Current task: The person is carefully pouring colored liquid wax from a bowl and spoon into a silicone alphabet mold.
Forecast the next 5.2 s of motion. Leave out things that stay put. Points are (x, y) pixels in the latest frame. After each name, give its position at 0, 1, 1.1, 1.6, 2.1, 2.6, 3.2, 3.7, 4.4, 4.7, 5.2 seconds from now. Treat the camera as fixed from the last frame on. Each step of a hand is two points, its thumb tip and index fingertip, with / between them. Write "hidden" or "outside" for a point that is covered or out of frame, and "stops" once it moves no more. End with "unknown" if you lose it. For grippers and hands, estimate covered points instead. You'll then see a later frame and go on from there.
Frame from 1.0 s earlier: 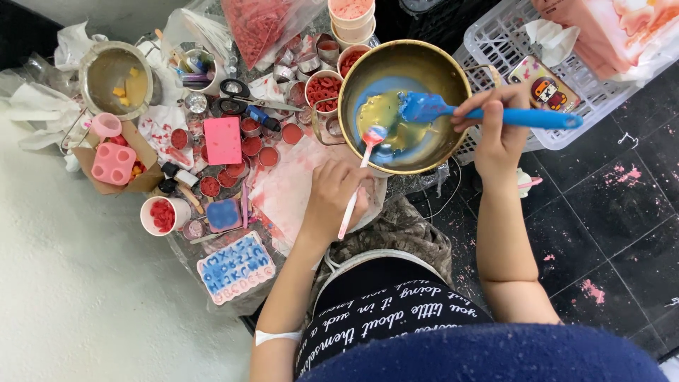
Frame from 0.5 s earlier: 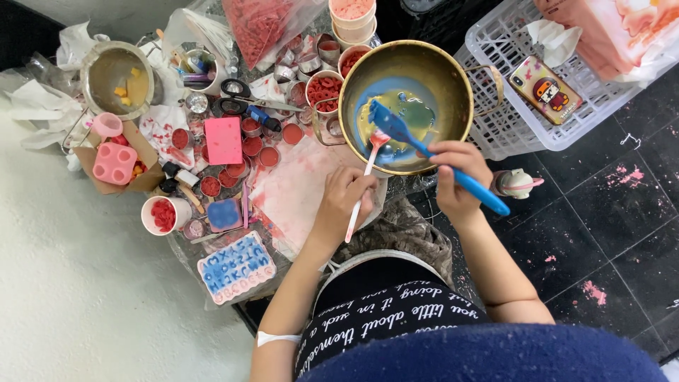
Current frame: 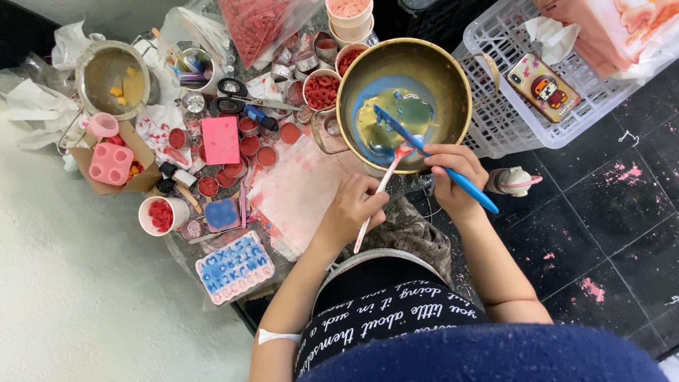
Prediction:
blue silicone spatula: (435, 159) (437, 163) (443, 161) (433, 174) (446, 165) (434, 173) (450, 166) (447, 171) (467, 175) (476, 174) (439, 134)
pink plastic spoon: (380, 193) (360, 179) (363, 175) (357, 169) (351, 159) (353, 164) (376, 181) (378, 177) (379, 171) (379, 173) (358, 166)
left hand: (383, 213)/(382, 199) (362, 191)/(365, 196) (362, 189)/(365, 195) (350, 177)/(353, 185) (337, 172)/(341, 180) (345, 173)/(347, 180) (372, 202)/(378, 203) (372, 203)/(377, 205) (382, 202)/(381, 197) (381, 201)/(379, 196) (367, 194)/(371, 181)
right hand: (431, 160)/(431, 158) (434, 173)/(435, 167) (441, 171)/(440, 165) (440, 193)/(435, 179) (450, 183)/(448, 170) (435, 195)/(435, 181) (456, 182)/(459, 170) (458, 189)/(458, 174) (489, 195)/(479, 176) (499, 187)/(486, 172) (441, 139)/(440, 133)

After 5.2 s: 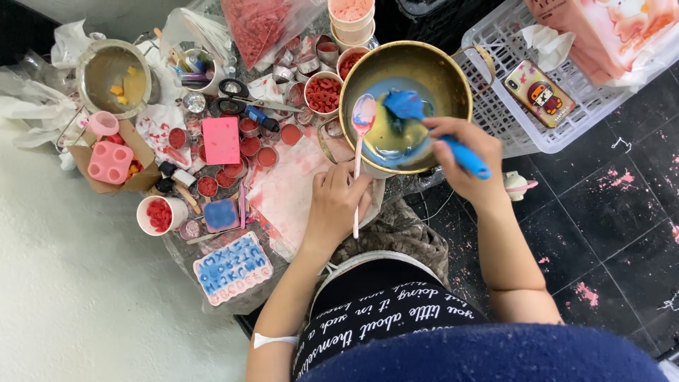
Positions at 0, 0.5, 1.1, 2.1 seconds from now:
blue silicone spatula: (437, 133) (444, 163) (448, 156) (481, 161)
pink plastic spoon: (358, 164) (349, 162) (354, 165) (372, 168)
right hand: (440, 137)/(439, 131) (452, 147)/(437, 152) (454, 138)/(447, 150) (515, 165)/(474, 157)

